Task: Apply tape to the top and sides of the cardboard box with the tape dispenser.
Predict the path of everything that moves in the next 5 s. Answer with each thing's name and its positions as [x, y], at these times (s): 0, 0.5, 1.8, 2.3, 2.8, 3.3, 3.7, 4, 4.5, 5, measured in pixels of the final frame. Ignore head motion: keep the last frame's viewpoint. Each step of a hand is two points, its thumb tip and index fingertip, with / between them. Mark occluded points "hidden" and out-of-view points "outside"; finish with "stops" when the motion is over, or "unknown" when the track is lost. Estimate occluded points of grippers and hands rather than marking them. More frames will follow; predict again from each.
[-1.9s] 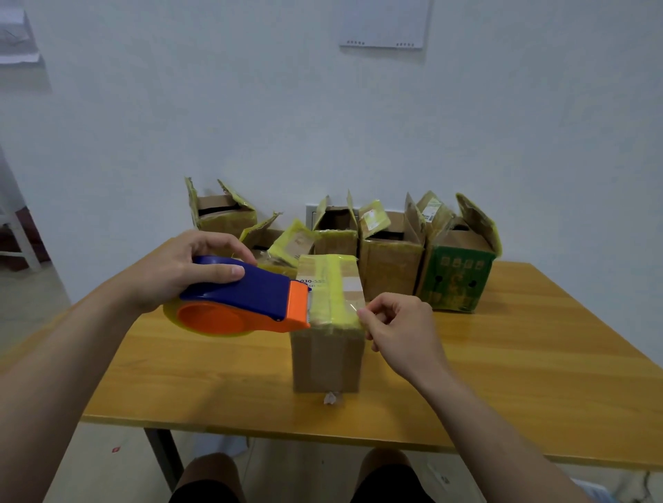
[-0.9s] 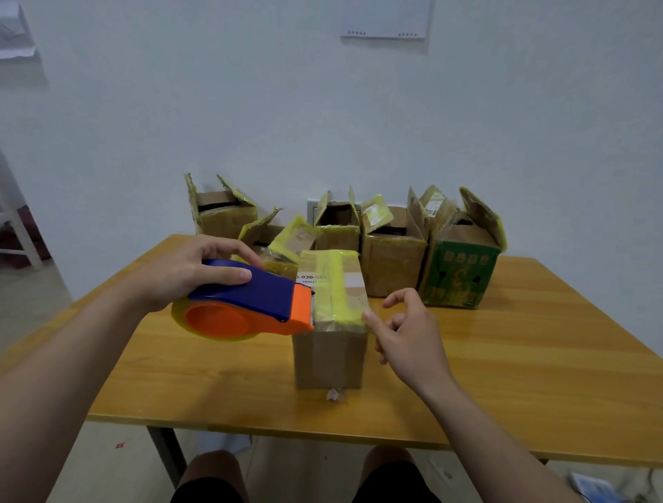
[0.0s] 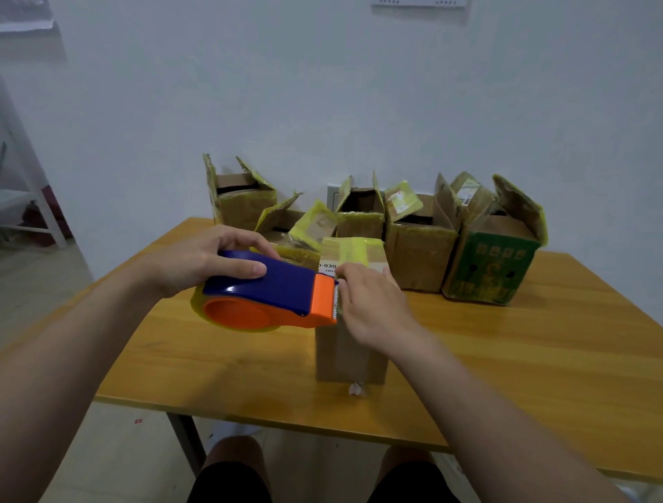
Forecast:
blue and orange tape dispenser: [265, 291] [244, 288] [243, 309] [262, 294] [297, 239] [374, 238] [380, 248] [368, 229] [347, 217] [308, 210]
left hand: [267, 270]/[280, 259] [243, 270]/[248, 264] [278, 292]/[261, 272] [263, 262]/[249, 272] [295, 229]/[274, 232] [386, 231]/[364, 218] [389, 244]/[371, 225] [373, 227]/[351, 213] [350, 216]/[329, 212] [303, 203]/[282, 201]
right hand: [335, 280]/[335, 277] [327, 276]/[332, 274] [321, 281]/[331, 260] [334, 291]/[330, 284] [372, 295]/[363, 277] [378, 314]/[369, 289] [373, 321]/[372, 292] [356, 315]/[365, 298] [328, 310]/[339, 303] [306, 306]/[328, 301]

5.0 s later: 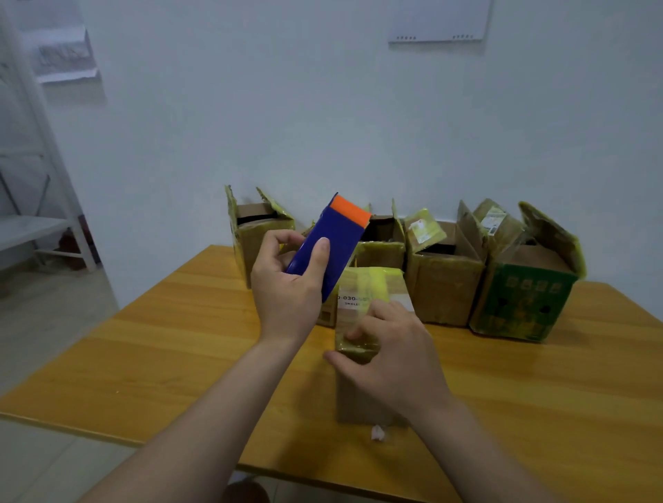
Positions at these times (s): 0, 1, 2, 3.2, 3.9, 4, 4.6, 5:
blue and orange tape dispenser: [327, 247] [333, 275] [311, 298] [319, 302] [331, 322] [335, 330] [359, 312] [357, 309]
brown cardboard box with yellow tape and white labels: [373, 347] [379, 348] [386, 352] [434, 353] [383, 337] stops
left hand: [322, 241]/[301, 238] [332, 267]/[311, 266] [300, 282]/[285, 283] [311, 295]/[293, 286] [333, 306]/[315, 293] [349, 313]/[322, 299] [355, 282]/[344, 268] [355, 281]/[345, 266]
right hand: [325, 348]/[348, 341] [401, 362]/[388, 336] [365, 345]/[387, 308] [353, 372]/[382, 331] [423, 368]/[394, 325] [427, 350]/[402, 316] [423, 285]/[403, 283] [416, 295]/[405, 296]

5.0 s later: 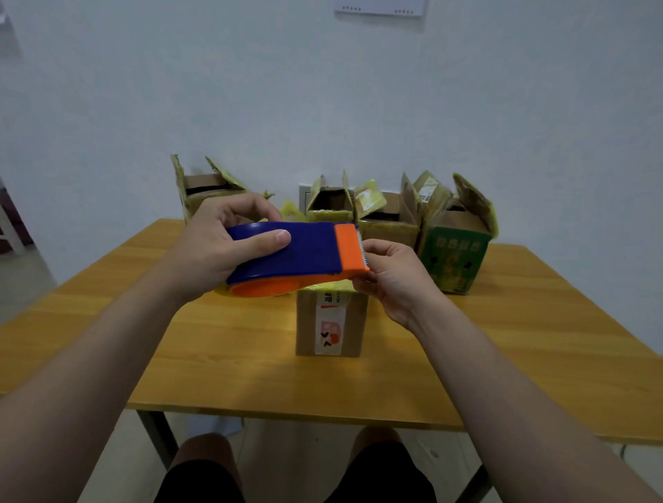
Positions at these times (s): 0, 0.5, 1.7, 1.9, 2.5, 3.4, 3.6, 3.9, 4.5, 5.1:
blue and orange tape dispenser: [293, 256] [273, 272] [252, 264] [250, 266] [246, 266] [216, 269] [211, 268] [205, 266] [187, 295] [218, 325]
left hand: [289, 230]/[283, 220] [273, 247]/[275, 243] [276, 236]/[270, 225] [268, 241]/[272, 230] [265, 245]/[268, 237] [224, 251]/[229, 249] [224, 252]/[231, 249] [214, 251]/[216, 243] [233, 279]/[218, 252] [235, 345]/[218, 320]
right hand: [351, 249]/[343, 251] [359, 266]/[358, 267] [363, 281]/[364, 283] [358, 281]/[375, 271] [324, 260]/[329, 263] [326, 261]/[330, 251] [306, 260]/[333, 252] [297, 266]/[331, 248] [290, 277]/[328, 248] [331, 278]/[333, 247]

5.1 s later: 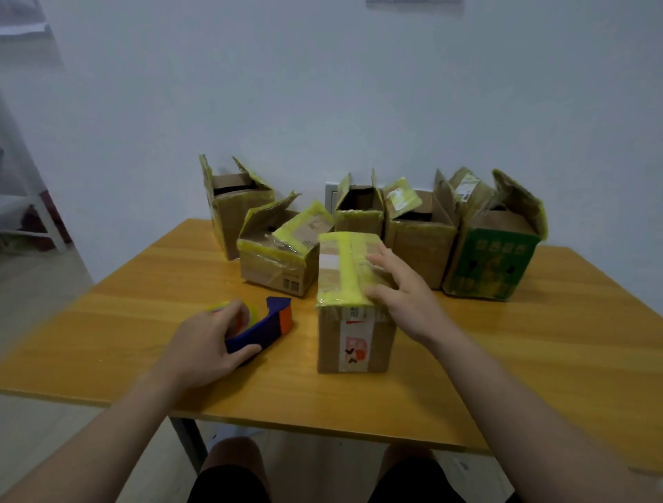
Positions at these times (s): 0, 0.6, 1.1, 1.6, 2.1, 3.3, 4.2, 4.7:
blue and orange tape dispenser: [247, 332] [232, 334] stops
brown cardboard box with yellow tape and white labels: [354, 303] [354, 303] [354, 302] [354, 302] [354, 302] [381, 320] [367, 326] [368, 325]
left hand: [263, 351]/[246, 326] [356, 316]/[363, 290] [337, 309]/[345, 288] [314, 306]/[331, 282] [351, 308]/[338, 298] [331, 265]/[338, 266] [409, 264]/[368, 243] [461, 313]/[431, 267]
right hand: [365, 284]/[366, 251] [386, 308]/[372, 289] [377, 310]/[372, 293] [390, 309]/[374, 293] [377, 311]/[374, 296] [410, 256]/[403, 252] [454, 266]/[421, 277] [457, 276]/[420, 285]

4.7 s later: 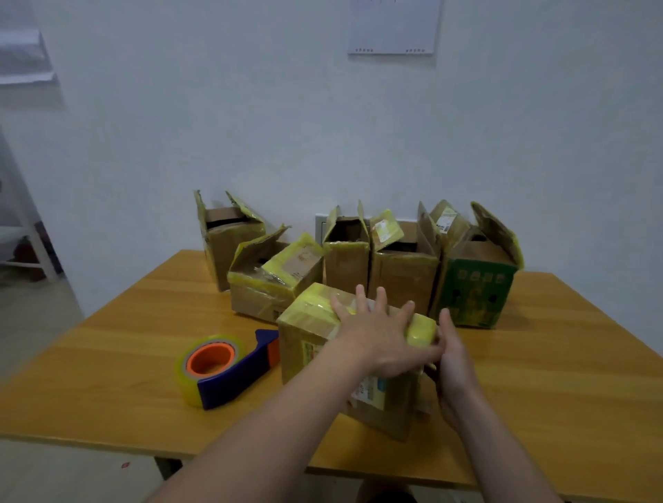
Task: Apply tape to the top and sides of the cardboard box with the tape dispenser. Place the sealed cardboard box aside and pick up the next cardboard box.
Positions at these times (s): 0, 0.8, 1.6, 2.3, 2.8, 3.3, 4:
brown cardboard box with yellow tape and white labels: [354, 358] [244, 245] [133, 274] [173, 254] stops
low, wide brown cardboard box with yellow tape: [275, 278] [275, 278] [275, 278] [281, 275] [291, 280] [301, 277] [368, 355]
left hand: [440, 345]/[413, 299] [253, 251]/[230, 212] [153, 284]/[112, 265] [249, 264]/[239, 249] [266, 258]/[241, 255] [264, 252]/[256, 255] [347, 309]/[338, 321]
right hand: [436, 309]/[402, 318] [279, 236]/[259, 253] [192, 283]/[202, 271] [258, 281]/[275, 263] [278, 306]/[281, 283] [336, 290]/[368, 283] [422, 325]/[423, 313]

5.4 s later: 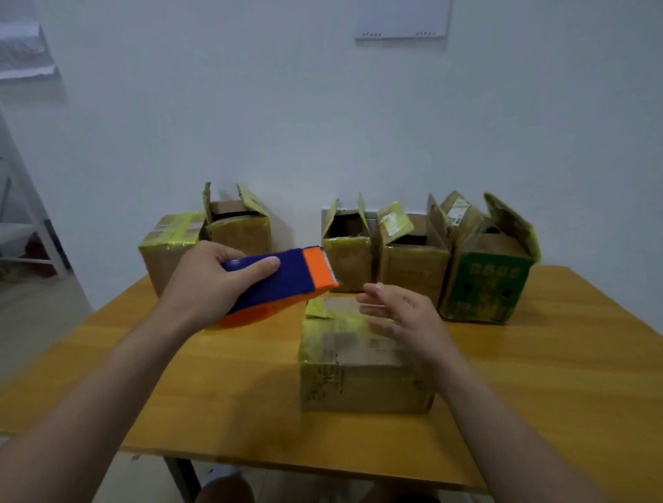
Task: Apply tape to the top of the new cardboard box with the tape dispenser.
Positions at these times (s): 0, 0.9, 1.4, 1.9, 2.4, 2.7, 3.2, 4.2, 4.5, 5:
blue and orange tape dispenser: [264, 287] [311, 288] [292, 305] [287, 305] [287, 303] [287, 307] [234, 322] [238, 323] [244, 320] [231, 315]
left hand: [276, 254]/[264, 285] [331, 254]/[308, 282] [323, 276]/[292, 298] [315, 276]/[291, 299] [317, 275]/[292, 294] [319, 277]/[294, 295] [262, 296]/[232, 316] [276, 297]/[254, 305] [286, 297]/[261, 297] [266, 291]/[224, 296]
right hand: [370, 288]/[361, 287] [456, 288]/[454, 299] [424, 298]/[426, 309] [418, 302]/[425, 310] [416, 311]/[437, 308] [383, 318]/[383, 292] [349, 371]/[362, 306] [286, 394]/[305, 305] [285, 393]/[304, 305] [292, 395]/[304, 307]

